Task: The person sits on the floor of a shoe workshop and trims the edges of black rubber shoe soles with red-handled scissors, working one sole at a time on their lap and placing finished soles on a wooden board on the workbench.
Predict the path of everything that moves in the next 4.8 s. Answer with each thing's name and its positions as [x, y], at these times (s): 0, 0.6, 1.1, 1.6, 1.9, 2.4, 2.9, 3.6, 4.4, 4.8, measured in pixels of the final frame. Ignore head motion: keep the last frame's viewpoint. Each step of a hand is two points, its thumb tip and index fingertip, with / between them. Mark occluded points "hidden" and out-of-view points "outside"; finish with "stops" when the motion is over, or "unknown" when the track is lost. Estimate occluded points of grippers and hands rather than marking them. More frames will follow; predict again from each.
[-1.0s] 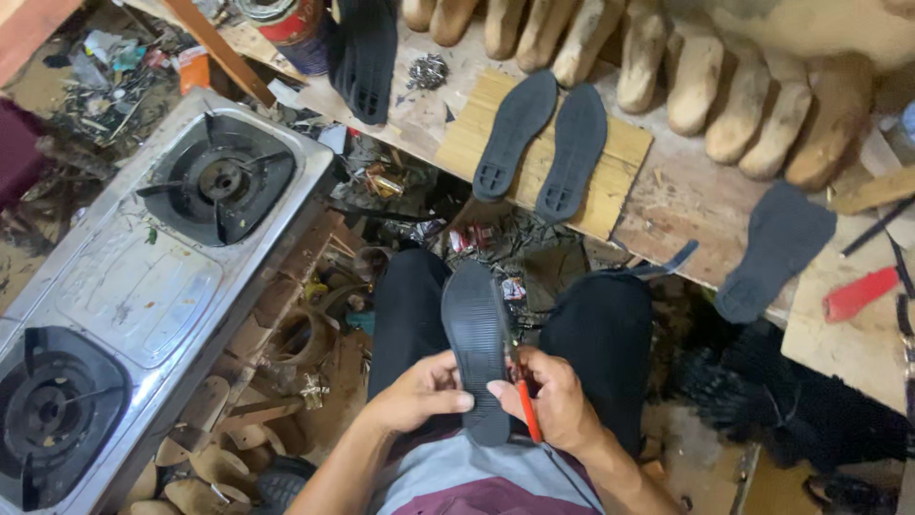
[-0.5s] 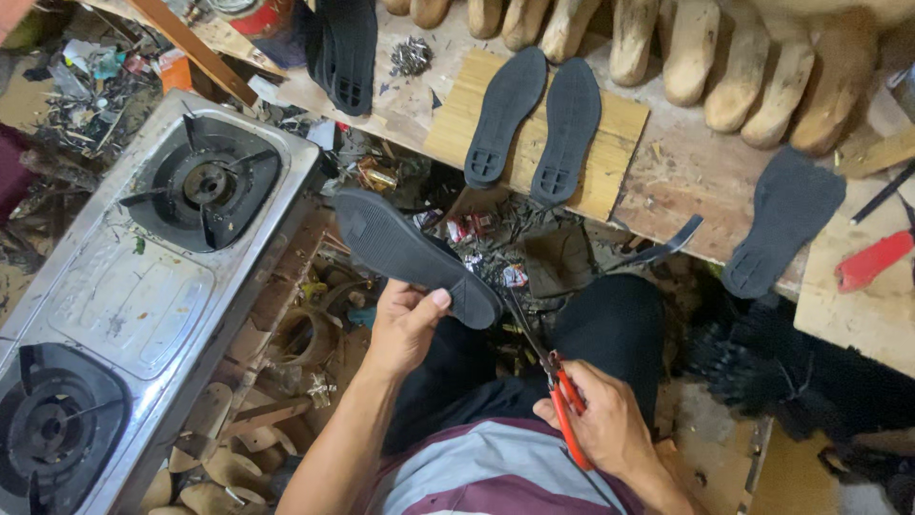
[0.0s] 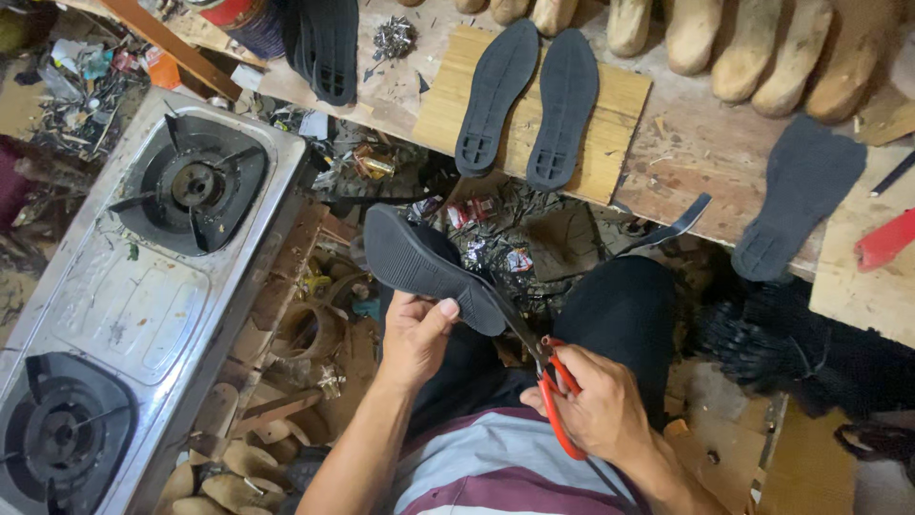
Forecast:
black rubber shoe sole: [432, 272] [436, 263] [429, 256] [412, 258] [441, 280] [451, 290] [470, 297] [463, 282] [462, 310] [464, 311]
red-handled scissors: [543, 360] [553, 372] [548, 385] [532, 382] [527, 375] [530, 371] [539, 374] [544, 370] [525, 383] [526, 385]
left hand: [453, 305]/[445, 275] [453, 296]/[448, 267] [447, 288]/[438, 254] [436, 297]/[421, 252] [462, 322]/[452, 270] [456, 303]/[462, 272] [481, 324]/[478, 284] [469, 306]/[465, 272] [471, 321]/[469, 286] [473, 322]/[471, 287]
right hand: [523, 397]/[547, 351] [541, 410]/[562, 391] [533, 431]/[556, 397] [515, 422]/[532, 393] [508, 399]/[533, 383] [514, 404]/[534, 393] [516, 396]/[525, 375] [529, 396]/[533, 382] [507, 399]/[516, 394] [516, 405]/[513, 401]

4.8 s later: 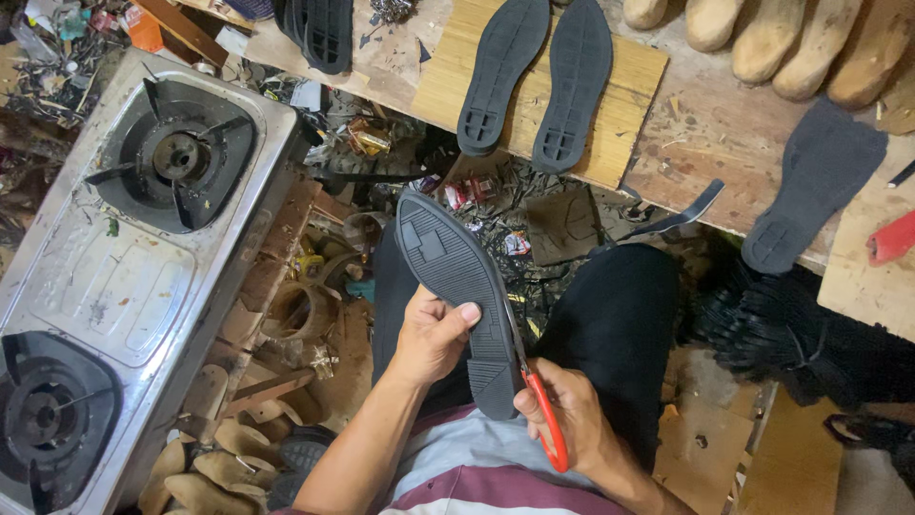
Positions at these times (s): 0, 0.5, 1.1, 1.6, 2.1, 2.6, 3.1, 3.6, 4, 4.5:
black rubber shoe sole: [465, 298] [460, 297] [472, 307] [458, 296] [471, 306] [478, 317] [485, 320] [472, 324] [477, 331] [462, 342]
red-handled scissors: [526, 375] [531, 368] [529, 363] [536, 352] [530, 356] [538, 359] [539, 346] [558, 362] [558, 363] [571, 384]
left hand: [474, 310]/[472, 273] [467, 310]/[467, 276] [478, 327]/[479, 296] [449, 300]/[449, 267] [468, 319]/[470, 295] [472, 333]/[482, 306] [474, 320]/[483, 297] [460, 323]/[474, 304] [467, 331]/[484, 315] [452, 343]/[469, 330]
right hand: [517, 395]/[512, 390] [512, 394]/[530, 394] [507, 392]/[525, 372] [513, 386]/[537, 368] [509, 392]/[535, 351] [517, 389]/[540, 356] [514, 385]/[546, 344] [537, 408]/[569, 376] [538, 411]/[565, 366] [568, 443]/[606, 408]

